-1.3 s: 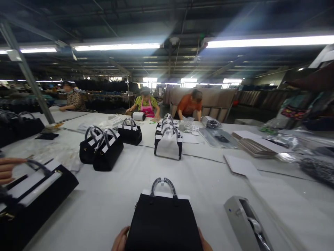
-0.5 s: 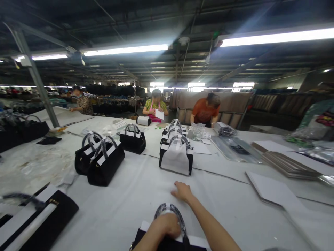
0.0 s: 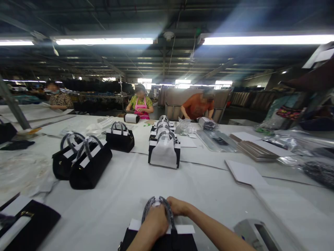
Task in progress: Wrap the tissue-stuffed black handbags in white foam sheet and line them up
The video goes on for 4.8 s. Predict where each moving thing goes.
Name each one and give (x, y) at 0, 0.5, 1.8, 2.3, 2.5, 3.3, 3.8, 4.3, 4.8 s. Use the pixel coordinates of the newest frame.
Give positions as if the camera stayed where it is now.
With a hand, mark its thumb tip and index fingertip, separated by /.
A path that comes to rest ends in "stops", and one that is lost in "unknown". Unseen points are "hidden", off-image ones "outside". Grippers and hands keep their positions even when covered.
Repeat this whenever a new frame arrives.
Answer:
black handbag with wrapped handles: (167, 241) (165, 248) outside outside outside outside outside outside outside
white foam sheet: (162, 206) (158, 203) (159, 219) (152, 227) (153, 232) (150, 226) (148, 228) outside outside
left hand: (165, 212)/(165, 208) (159, 208)/(161, 208) (162, 248)/(169, 223) outside outside outside/(172, 240) outside/(171, 243) outside/(171, 241) outside
right hand: (165, 212)/(164, 216) (169, 199)/(165, 200) (173, 223)/(163, 212) (155, 222)/(155, 225) (161, 236)/(158, 235) (152, 219)/(155, 214) (154, 238)/(154, 210) outside outside

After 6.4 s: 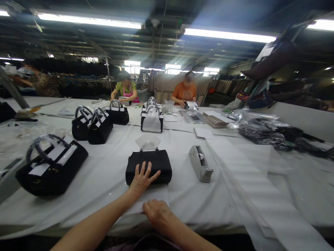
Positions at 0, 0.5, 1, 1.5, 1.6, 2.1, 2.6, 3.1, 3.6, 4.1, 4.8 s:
black handbag with wrapped handles: (149, 167) (151, 164) (152, 162) (153, 162) (153, 160) (153, 160) (153, 161) (152, 160) (152, 158) (153, 160) (152, 161)
white foam sheet: (146, 200) (149, 185) (152, 168) (156, 164) (157, 161) (156, 164) (156, 162) (152, 159) (151, 155) stops
left hand: (150, 176)/(160, 171) (152, 177)/(159, 167) (146, 158)/(147, 150) (158, 171)/(156, 156) (158, 171)/(157, 156) (159, 171)/(157, 156) (159, 171)/(156, 156) (161, 170)/(156, 156) (148, 163)/(151, 156) (144, 155)/(149, 152) (144, 161)/(149, 158)
right hand: (144, 209)/(147, 209) (150, 185)/(153, 186) (150, 155)/(156, 155) (157, 140)/(155, 137) (155, 133)/(156, 124) (149, 144)/(151, 146) (152, 143)/(154, 147) (151, 152)/(154, 154) (156, 156)/(153, 157) (155, 159)/(152, 158) (154, 160)/(152, 162)

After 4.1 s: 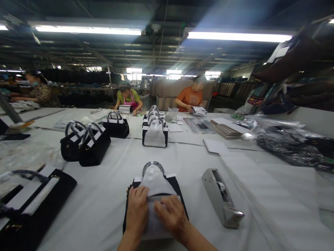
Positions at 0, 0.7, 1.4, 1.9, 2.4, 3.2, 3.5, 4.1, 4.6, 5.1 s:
white foam sheet: (154, 194) (154, 197) (156, 197) (153, 194) (153, 195) (152, 201) (152, 199) (155, 195) (155, 201) (155, 201)
left hand: (143, 195)/(150, 188) (142, 205)/(150, 199) (150, 198)/(157, 188) (150, 204)/(159, 193) (158, 210)/(162, 200) (167, 220)/(161, 202) (166, 219)/(166, 199) (166, 217)/(168, 204) (165, 221)/(166, 204) (165, 223)/(167, 205)
right hand: (158, 206)/(153, 204) (157, 207)/(154, 209) (171, 196)/(162, 188) (169, 199)/(162, 197) (169, 201)/(165, 204) (170, 189)/(171, 192) (174, 197)/(171, 194) (176, 226)/(174, 211) (235, 202)/(238, 214) (245, 215)/(243, 220)

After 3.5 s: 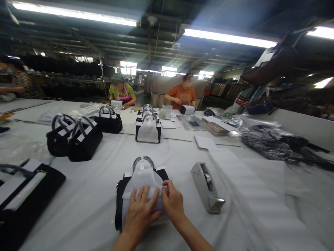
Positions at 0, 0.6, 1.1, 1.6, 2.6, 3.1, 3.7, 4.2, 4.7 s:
left hand: (157, 208)/(158, 189) (157, 206)/(159, 194) (156, 209)/(157, 194) (156, 211)/(158, 195) (156, 207)/(158, 192) (155, 207)/(154, 191) (157, 208)/(156, 189) (158, 208)/(157, 188) (132, 197)/(134, 186)
right hand: (165, 187)/(163, 184) (166, 213)/(164, 199) (219, 190)/(220, 200) (226, 200)/(224, 204) (161, 192)/(160, 195) (159, 190)/(158, 198) (161, 196)/(165, 191) (166, 197)/(164, 191) (142, 202)/(143, 185)

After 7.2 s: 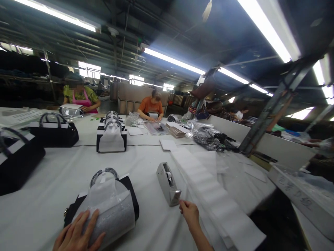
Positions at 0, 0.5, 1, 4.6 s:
black handbag with wrapped handles: (103, 208) (105, 208) (100, 206) (116, 142)
white foam sheet: (107, 207) (107, 204) (99, 198) (115, 142)
left hand: (98, 233)/(97, 211) (100, 226)/(98, 207) (92, 230)/(92, 213) (108, 147)/(97, 141)
right hand: (179, 198)/(178, 207) (140, 202)/(139, 206) (88, 206)/(87, 213) (125, 148)/(127, 146)

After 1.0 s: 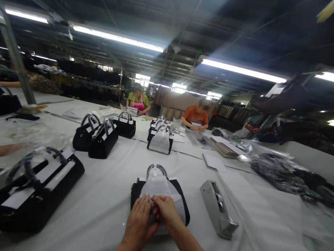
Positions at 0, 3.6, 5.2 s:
black handbag with wrapped handles: (159, 200) (164, 146) (159, 147)
white foam sheet: (159, 193) (163, 146) (159, 148)
left hand: (152, 218)/(154, 203) (158, 149)/(150, 141) (152, 151)/(147, 151)
right hand: (153, 195)/(151, 201) (172, 154)/(173, 153) (171, 155)/(172, 153)

